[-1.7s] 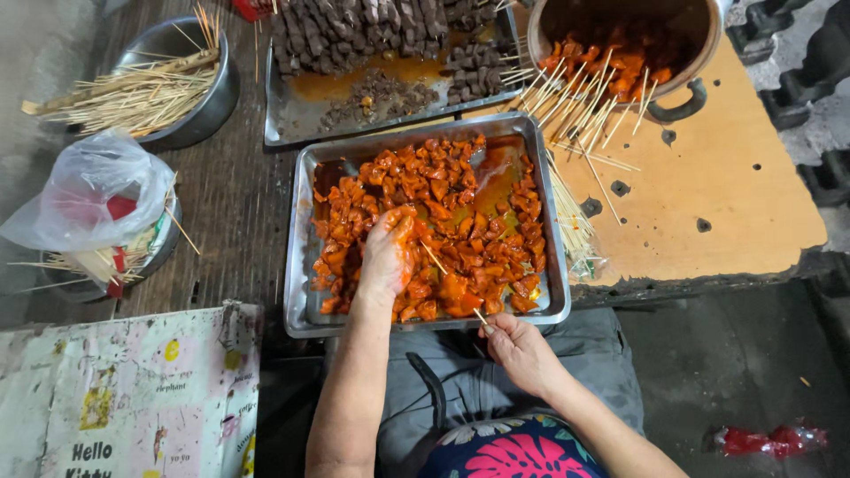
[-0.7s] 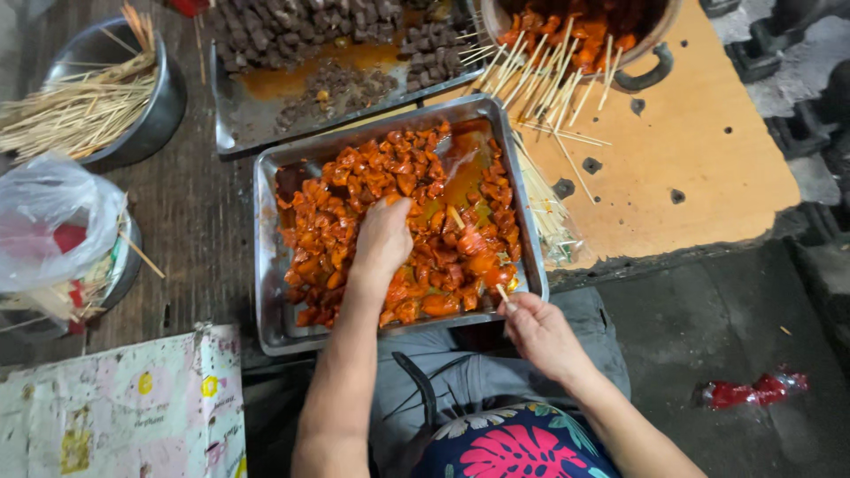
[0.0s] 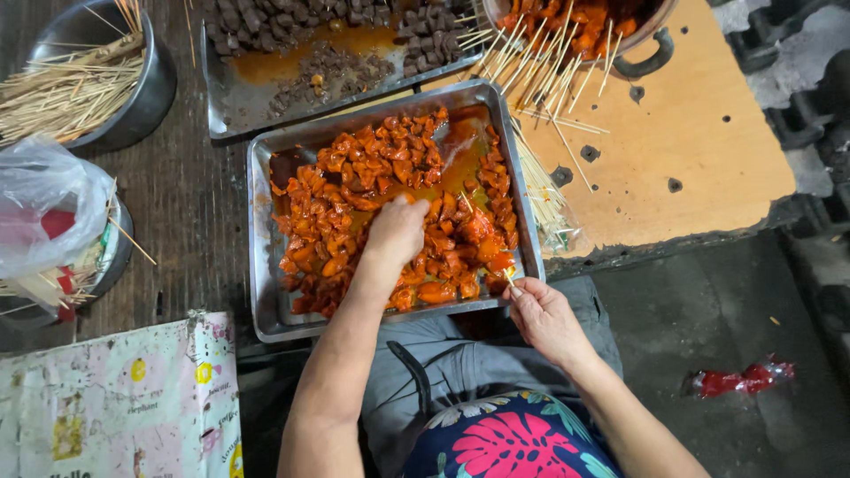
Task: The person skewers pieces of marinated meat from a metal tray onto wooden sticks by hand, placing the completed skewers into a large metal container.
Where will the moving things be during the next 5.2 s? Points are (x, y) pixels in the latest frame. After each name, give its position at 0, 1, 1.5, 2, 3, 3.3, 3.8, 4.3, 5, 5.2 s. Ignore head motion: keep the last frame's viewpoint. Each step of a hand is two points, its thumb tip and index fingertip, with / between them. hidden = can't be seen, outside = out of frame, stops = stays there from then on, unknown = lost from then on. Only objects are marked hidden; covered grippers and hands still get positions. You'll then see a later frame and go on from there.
wooden meat skewer: (489, 243) (506, 239) (498, 241) (500, 240) (446, 273) (437, 276) (425, 273) (423, 270) (414, 275) (416, 274)
left hand: (413, 219)/(421, 210) (404, 196)/(408, 169) (375, 229)/(354, 194) (439, 195)/(444, 187) (405, 210)/(403, 197) (396, 212)/(399, 203) (388, 220)/(389, 210) (387, 216)/(395, 212) (381, 228)/(394, 226) (385, 230)/(401, 223)
right hand: (514, 289)/(505, 304) (529, 290)/(520, 301) (524, 288)/(516, 298) (528, 285)/(518, 296) (483, 316)/(476, 328) (471, 317)/(463, 329) (455, 320)/(446, 327) (453, 314)/(445, 323) (442, 318)/(434, 325) (442, 314)/(436, 321)

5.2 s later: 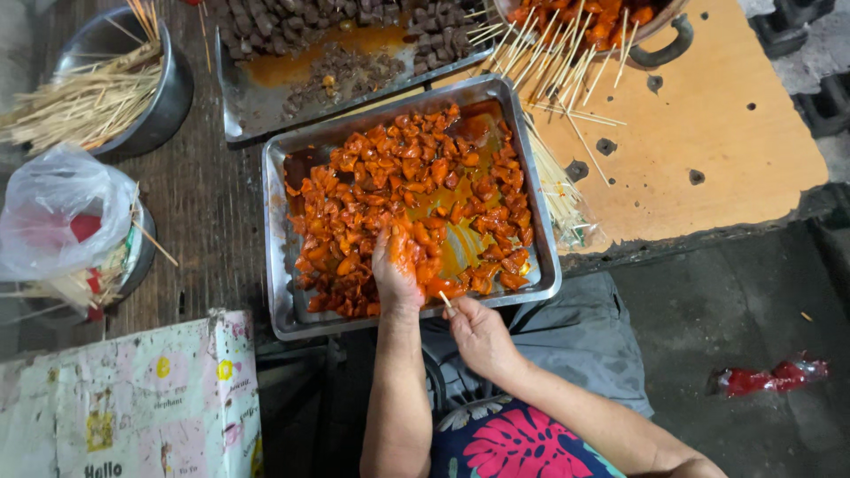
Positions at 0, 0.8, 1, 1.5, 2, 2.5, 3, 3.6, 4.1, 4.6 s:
wooden meat skewer: (426, 271) (439, 267) (438, 267) (434, 267) (524, 157) (638, 21) hidden hidden hidden hidden
plastic pack of wooden sticks: (562, 197) (562, 197) (562, 197) (562, 197) (562, 197) (562, 197) (562, 197) (562, 197) (541, 170) (570, 178)
single bare wooden stick: (588, 151) (588, 151) (588, 151) (588, 151) (588, 151) (588, 151) (584, 143) (602, 129) (610, 137) (612, 118)
left hand: (394, 228)/(410, 220) (414, 243)/(418, 218) (415, 242)/(417, 218) (389, 231)/(418, 234) (393, 231)/(386, 219) (386, 243)/(379, 231) (455, 188)/(439, 149) (439, 205)/(433, 183) stops
right hand: (453, 311)/(446, 319) (473, 314)/(469, 299) (473, 313)/(468, 297) (471, 314)/(465, 304) (563, 214)/(560, 222) (634, 58)/(641, 52) (606, 163)/(614, 162) (615, 148)/(616, 148) (548, 177)/(549, 164) (620, 140)/(629, 123)

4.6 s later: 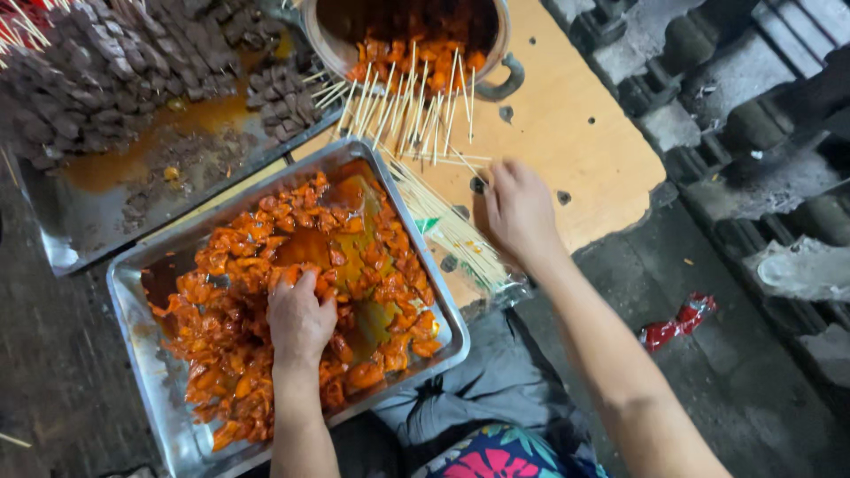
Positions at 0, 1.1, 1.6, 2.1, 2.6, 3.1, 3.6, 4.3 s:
wooden meat skewer: hidden hidden hidden hidden hidden (503, 292) (393, 354) (377, 368)
plastic pack of wooden sticks: (454, 234) (428, 221) (432, 218) (434, 198) (451, 221) (460, 251) stops
single bare wooden stick: (475, 171) (475, 200) stops
left hand: (334, 296)/(314, 272) (334, 296)/(314, 271) (334, 290)/(316, 275) (337, 285)/(316, 256) (326, 287)/(321, 270) (311, 318)/(311, 285) (299, 299)/(292, 290) (308, 317)/(297, 305)
right hand: (490, 187)/(493, 168) (401, 176)/(408, 171) (417, 178)/(423, 177) (429, 163)/(431, 162) (484, 237)/(494, 232) (545, 324)/(544, 320) (466, 405)/(451, 401) (430, 413)/(423, 419)

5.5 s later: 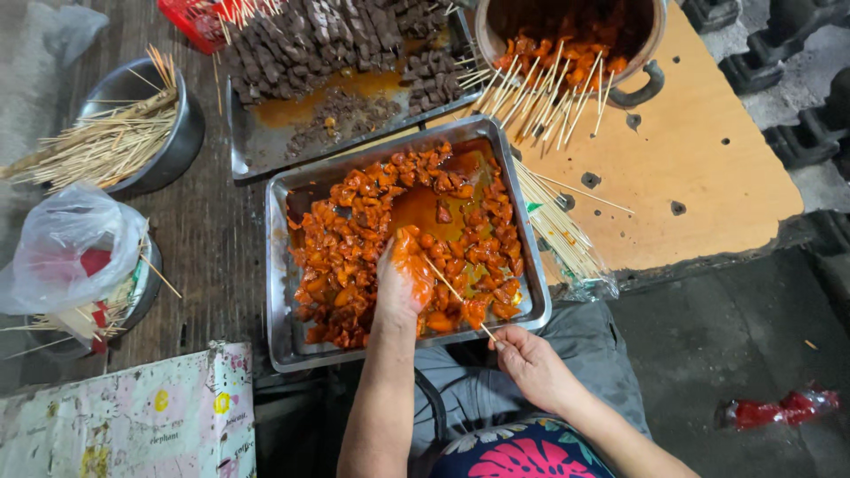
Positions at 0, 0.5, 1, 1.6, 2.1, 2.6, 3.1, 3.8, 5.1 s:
wooden meat skewer: (461, 300) (454, 299) (481, 252) (465, 271) (440, 292) (430, 292) (477, 266) (492, 251) (460, 292)
left hand: (401, 233)/(414, 232) (414, 244)/(428, 246) (393, 202)/(392, 185) (398, 224)/(400, 209) (386, 222)/(391, 213) (411, 264)/(420, 257) (396, 202)/(390, 183) (426, 190)/(428, 184) (424, 236)/(431, 229)
right hand: (499, 349)/(491, 352) (483, 339)/(475, 346) (507, 305)/(499, 312) (497, 319)/(489, 325) (479, 336)/(473, 345) (462, 339)/(456, 345) (507, 323)/(499, 330) (520, 306)/(512, 312) (497, 335)/(488, 339)

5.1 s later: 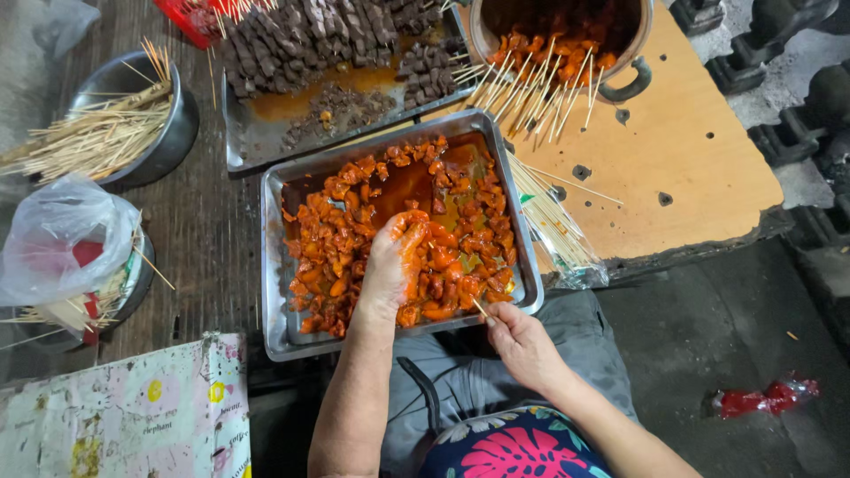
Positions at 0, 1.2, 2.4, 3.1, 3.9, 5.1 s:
wooden meat skewer: (454, 281) (554, 28) hidden hidden hidden hidden
plastic pack of wooden sticks: (556, 226) (556, 226) (556, 226) (541, 223) (622, 203) (579, 212)
single bare wooden stick: (575, 185) (575, 185) (575, 185) (529, 177) hidden hidden
left hand: (419, 225)/(427, 218) (372, 251)/(371, 237) (385, 271)/(384, 243) (388, 272)/(392, 241) (387, 275)/(385, 244) (392, 272)/(387, 246)
right hand: (491, 324)/(482, 328) (565, 66)/(554, 80) (577, 234)/(577, 216) (544, 192)/(554, 181) (602, 198)/(605, 170) (546, 190)/(550, 188)

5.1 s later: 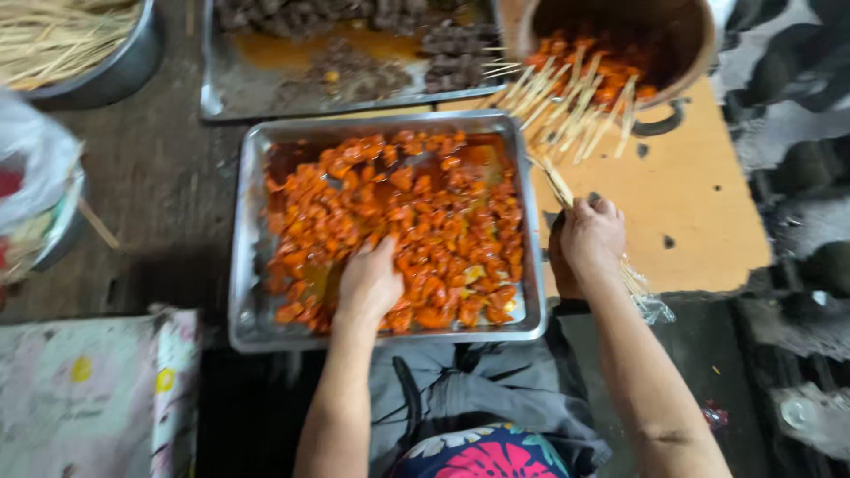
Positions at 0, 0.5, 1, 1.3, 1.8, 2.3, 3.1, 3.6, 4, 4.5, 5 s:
plastic pack of wooden sticks: (598, 242) (581, 253) (571, 255) (579, 236) stops
left hand: (394, 273)/(392, 242) (394, 276)/(396, 254) (402, 273)/(407, 259) (388, 298)/(369, 279) (385, 280)/(394, 246) (385, 259)/(395, 238) (389, 269)/(398, 248) (401, 262)/(408, 242) (390, 261)/(392, 243) (409, 253)/(405, 235) (397, 246)/(387, 230)
right hand: (571, 213)/(574, 211) (554, 189)/(561, 195) (541, 198)/(551, 192) (546, 270)/(557, 253) (525, 292)/(545, 268) (588, 308)/(607, 283) (703, 250)/(706, 249) (699, 240)/(706, 238) (702, 248)/(728, 233) (656, 240)/(693, 230) (640, 231)/(662, 224)

